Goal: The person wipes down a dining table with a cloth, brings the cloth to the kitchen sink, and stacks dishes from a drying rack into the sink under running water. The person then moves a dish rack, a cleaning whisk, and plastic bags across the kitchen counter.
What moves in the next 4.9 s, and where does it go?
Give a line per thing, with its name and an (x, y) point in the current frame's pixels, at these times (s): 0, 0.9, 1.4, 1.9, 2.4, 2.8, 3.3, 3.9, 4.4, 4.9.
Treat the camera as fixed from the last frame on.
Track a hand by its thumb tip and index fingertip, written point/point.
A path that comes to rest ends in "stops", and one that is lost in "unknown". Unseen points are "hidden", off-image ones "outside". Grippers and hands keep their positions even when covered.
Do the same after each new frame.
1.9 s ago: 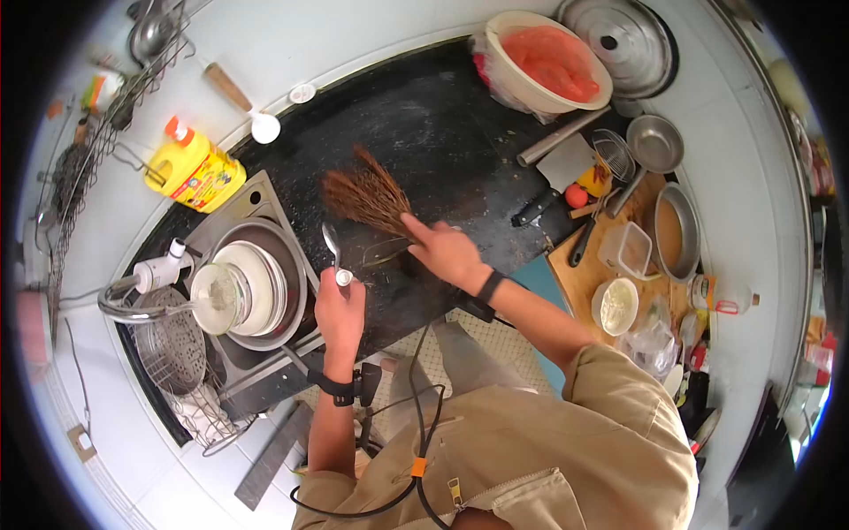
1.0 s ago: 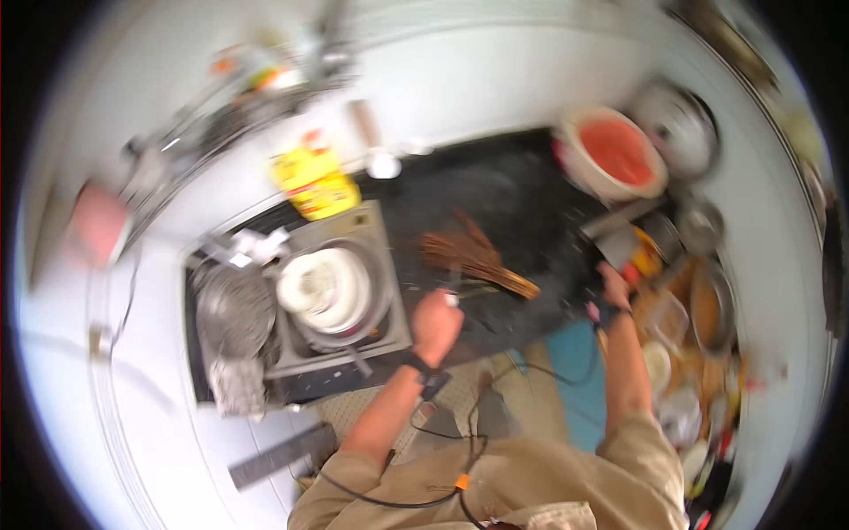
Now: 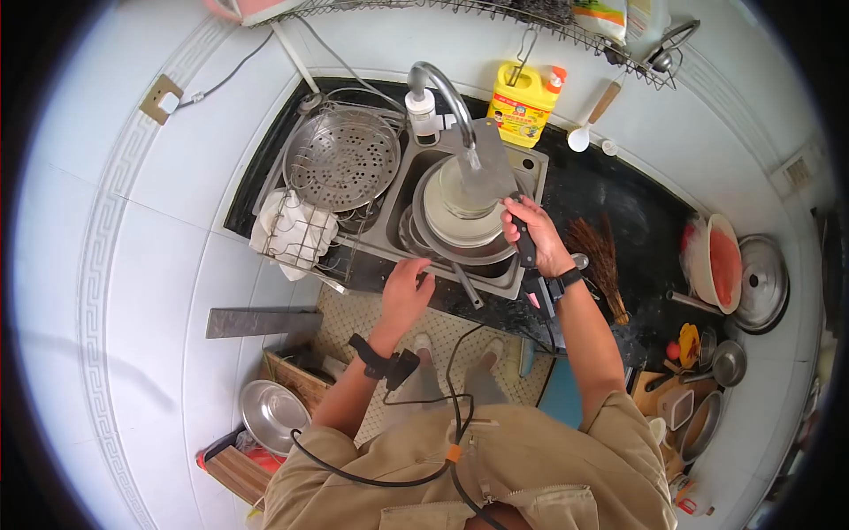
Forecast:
brown straw whisk brush: (601, 265) (601, 265) (603, 256) (661, 303) (599, 296) (653, 349) (616, 301) (632, 281) (566, 282) (574, 227)
metal spoon: (578, 261) (578, 261) (578, 261) (578, 261) (578, 261) (578, 261) (578, 261) (573, 262) (567, 315) (465, 373)
small round white cap: (568, 281) (568, 281) (568, 281) (568, 281) (568, 281) (568, 281) (568, 281) (559, 308) (550, 334) (448, 400)
cleaver with black handle: (492, 172) (524, 245) (543, 254) stops
left hand: (431, 274)/(428, 259) (428, 248)/(430, 236) (477, 258)/(480, 246) (569, 289)/(572, 278) (569, 311)/(572, 301) (544, 325)/(549, 315) (562, 297)/(566, 282) (560, 279)/(559, 266) (555, 333)/(553, 320) (457, 398)/(449, 388)
right hand: (510, 196)/(507, 201) (522, 241)/(524, 246) (599, 281)/(611, 269) (656, 344)/(671, 329) (598, 337)/(614, 323) (630, 363)/(637, 362) (606, 337)/(626, 324) (638, 320)/(650, 304) (596, 324)/(591, 300) (605, 267)/(597, 253)

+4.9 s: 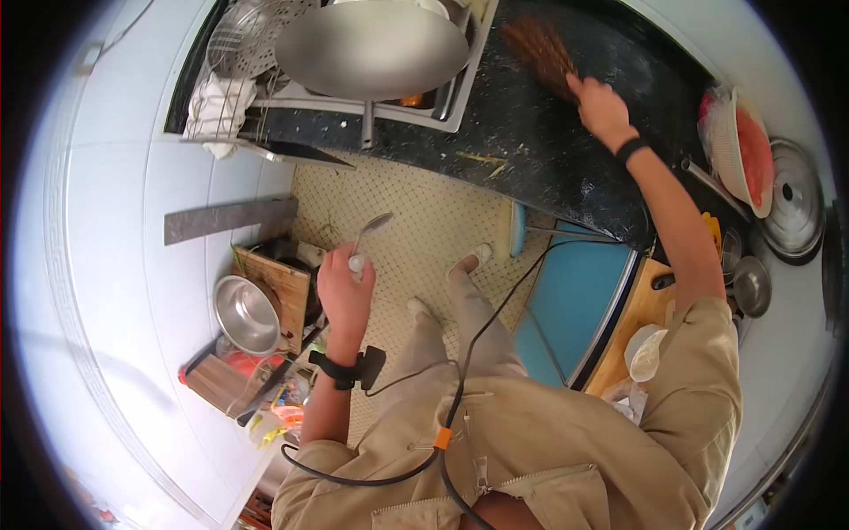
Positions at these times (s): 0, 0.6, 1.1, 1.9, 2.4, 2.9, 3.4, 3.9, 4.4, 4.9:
brown straw whisk brush: (544, 56) (382, 217) (389, 220) (447, 172) (621, 172) (451, 173) (270, 201) (318, 91) (310, 90) (316, 101)
metal spoon: (371, 225) (284, 331) (288, 361) (315, 346) (302, 361) (261, 352) (229, 313) (220, 300) (215, 293) (240, 167)
small round white cap: (356, 264) (285, 353) (293, 381) (316, 370) (308, 384) hidden hidden hidden hidden hidden
left hand: (367, 261)/(353, 246) (290, 352)/(279, 344) (297, 379)/(285, 373) (322, 367)/(310, 361) (312, 380)/(301, 376) (274, 370)/(276, 357) (239, 330)/(245, 320) (229, 317)/(234, 308) (225, 313)/(231, 304) (243, 190)/(252, 181)
right hand: (587, 98)/(573, 80) (396, 266)/(391, 232) (413, 276)/(406, 238) (444, 230)/(450, 203) (615, 237)/(636, 207) (434, 236)/(446, 203) (254, 253)/(250, 242) (281, 141)/(279, 137) (272, 109)/(276, 111) (299, 184)/(313, 162)

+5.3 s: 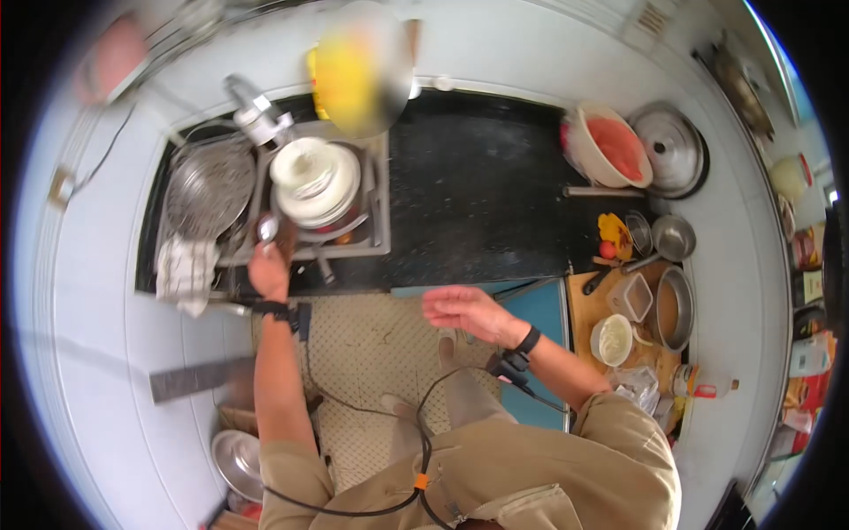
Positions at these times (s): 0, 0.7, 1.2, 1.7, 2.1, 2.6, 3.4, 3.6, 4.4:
metal spoon: (268, 231) (284, 223) stops
white colander basket with red lining: (610, 147) (610, 148) (695, 184) (729, 390) (679, 403) (668, 394) stops
pink plastic bag: (566, 134) (566, 134) (566, 134) (566, 134) (566, 134) (566, 134) (588, 157) (593, 163) (593, 163)
translucent white plastic bag: hidden hidden (606, 175) (606, 175) (606, 175) (606, 175) (592, 169) (616, 123) (589, 127)
left hand: (273, 240)/(266, 239) (269, 250)/(256, 241) (414, 195)/(409, 179) (528, 238)/(528, 225) (575, 258)/(573, 247) (550, 242)/(549, 234) (569, 169)/(572, 165) (592, 118)/(598, 108) (581, 126)/(576, 115)
right hand: (440, 297)/(427, 290) (615, 168)/(605, 167) (713, 227)/(702, 220) (718, 437)/(710, 428) (664, 436)/(659, 428) (657, 417)/(649, 407) (642, 297)/(633, 290) (636, 284)/(629, 277) (623, 279)/(616, 273)

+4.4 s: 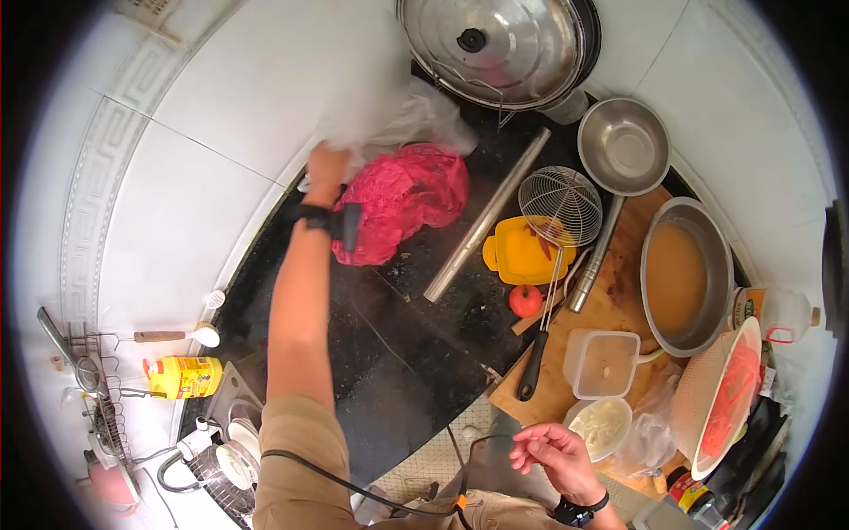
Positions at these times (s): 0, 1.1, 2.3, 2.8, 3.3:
pink plastic bag: (401, 201) (415, 160) (256, 430) outside outside
translucent white plastic bag: (356, 139) (393, 132) (246, 425) (236, 453) (266, 516)
clear crumpled plastic bag: (424, 122) (451, 131) (185, 398) (297, 467) (297, 467)
left hand: (348, 149)/(333, 141) (387, 150)/(374, 144) (256, 431)/(264, 411) (291, 478)/(232, 444) outside/(281, 492)
right hand: (531, 442)/(517, 435) (519, 448)/(507, 443) (298, 425)/(285, 417) outside/(311, 524) outside

